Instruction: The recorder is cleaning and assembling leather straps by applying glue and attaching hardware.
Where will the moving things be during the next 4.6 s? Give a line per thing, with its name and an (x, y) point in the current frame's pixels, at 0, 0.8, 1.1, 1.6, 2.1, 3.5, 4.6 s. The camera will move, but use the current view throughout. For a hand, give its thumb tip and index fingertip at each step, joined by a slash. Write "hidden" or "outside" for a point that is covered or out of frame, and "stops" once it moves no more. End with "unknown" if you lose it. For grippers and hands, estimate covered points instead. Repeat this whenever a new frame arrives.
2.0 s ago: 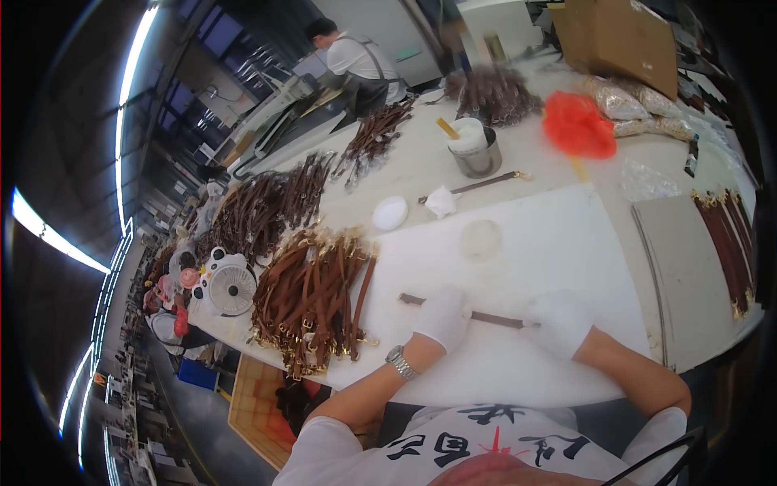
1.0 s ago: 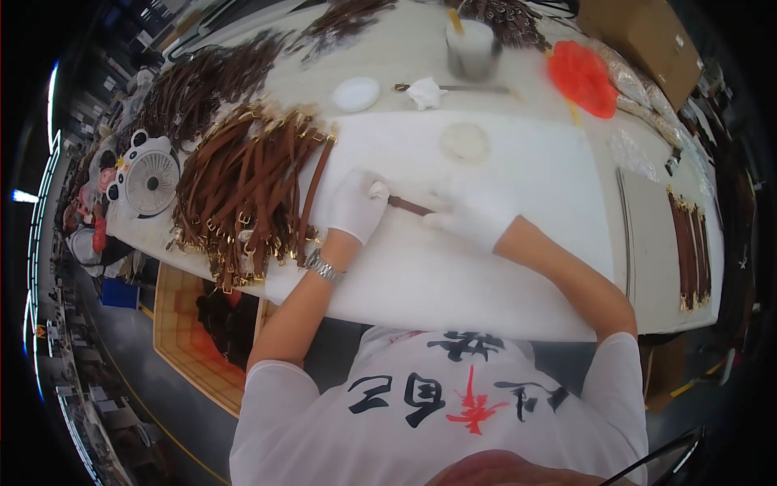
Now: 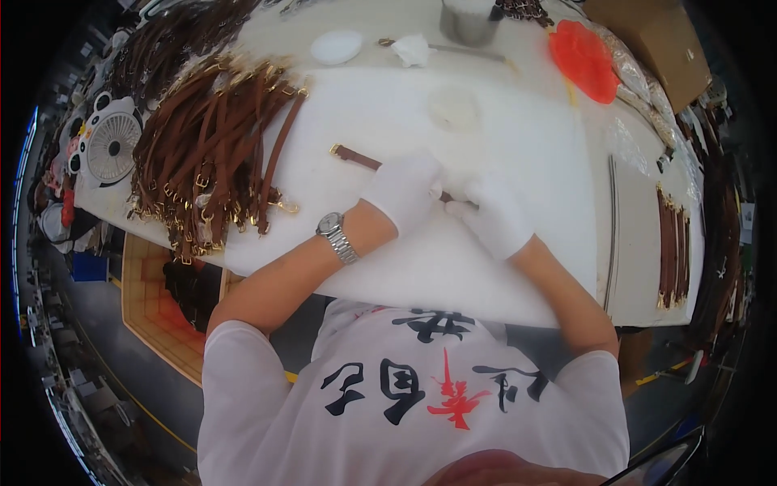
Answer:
small white wiping cloth: (436, 188) (347, 158) (408, 178) (372, 164) (330, 155) (415, 193) (333, 148)
left hand: (430, 182)/(424, 181) (354, 152)/(349, 153) (398, 167)/(394, 167) (376, 164)/(372, 164) (336, 153)/(335, 156) (412, 185)/(407, 184) (334, 140)/(334, 141)

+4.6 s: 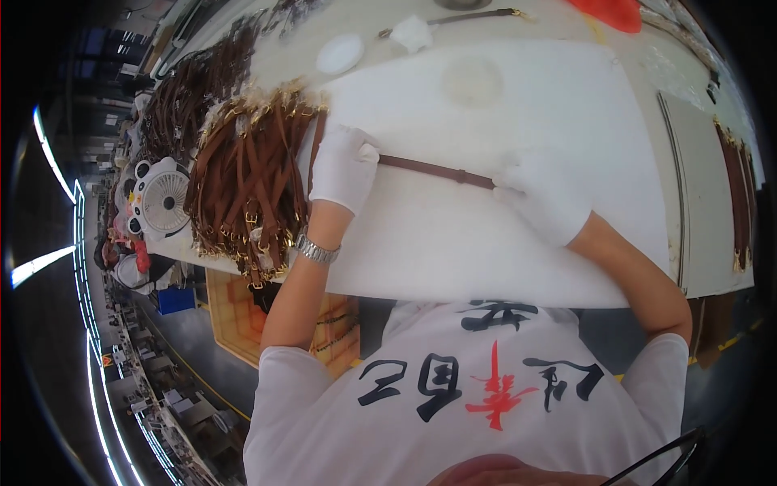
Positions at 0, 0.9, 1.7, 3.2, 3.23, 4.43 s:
small white wiping cloth: (368, 152) (432, 167) (413, 165) (406, 166) (411, 167) (392, 155)
left hand: (365, 144)/(367, 144) (426, 159)/(420, 159) (415, 159)/(411, 161) (392, 157)/(393, 156) (397, 160)/(398, 158) (394, 153)/(392, 153)

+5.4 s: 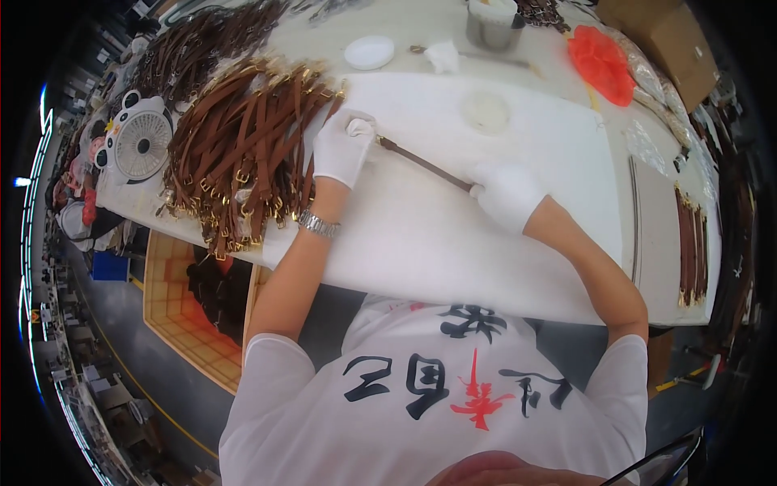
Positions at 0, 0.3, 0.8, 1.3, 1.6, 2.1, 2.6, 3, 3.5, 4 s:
brown leather strap with gold buckle: (454, 180) (465, 182) (458, 178) (459, 181) (459, 181) (468, 190) stops
small white wiping cloth: (359, 128) (365, 126) (392, 147) (390, 150) (397, 127) (402, 101) (452, 95) (461, 96) (471, 111) (473, 109)
left hand: (367, 126)/(367, 121) (372, 124)/(371, 119) (390, 139)/(393, 141) (393, 140)/(393, 144) (397, 123)/(392, 129) (409, 102)/(406, 106) (462, 98)/(457, 93) (468, 100)/(464, 93) (473, 110)/(473, 104) (475, 106)/(476, 100)
right hand: (482, 189)/(479, 187) (494, 185)/(489, 178) (465, 191)/(457, 185) (461, 190)/(454, 186) (464, 194)/(455, 186) (479, 173)/(478, 147) (475, 136)/(494, 79) (473, 133)/(488, 81) (478, 136)/(493, 87) (478, 134)/(492, 87)

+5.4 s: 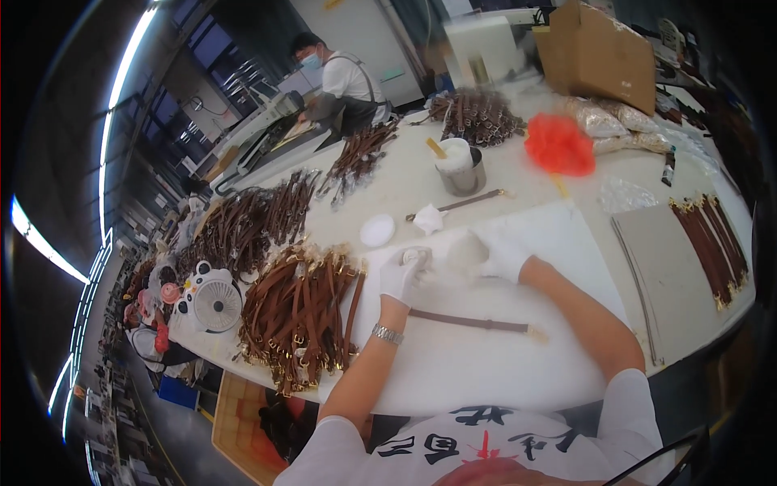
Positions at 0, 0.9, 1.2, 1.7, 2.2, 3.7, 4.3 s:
small white wiping cloth: (415, 259) (399, 300) (400, 300) (415, 308) (414, 306) (485, 318) (491, 317)
left hand: (424, 252)/(425, 250) (401, 295)/(400, 293) (404, 296)/(404, 293) (412, 299)/(411, 295) (422, 305)/(420, 304) (480, 313)/(476, 313) (491, 312)/(486, 313)
right hand: (473, 270)/(476, 228) (466, 328)/(456, 322) (462, 327)/(456, 325) (465, 330)/(457, 325) (465, 331)/(464, 329) (508, 330)/(503, 329) (511, 327)/(518, 321)

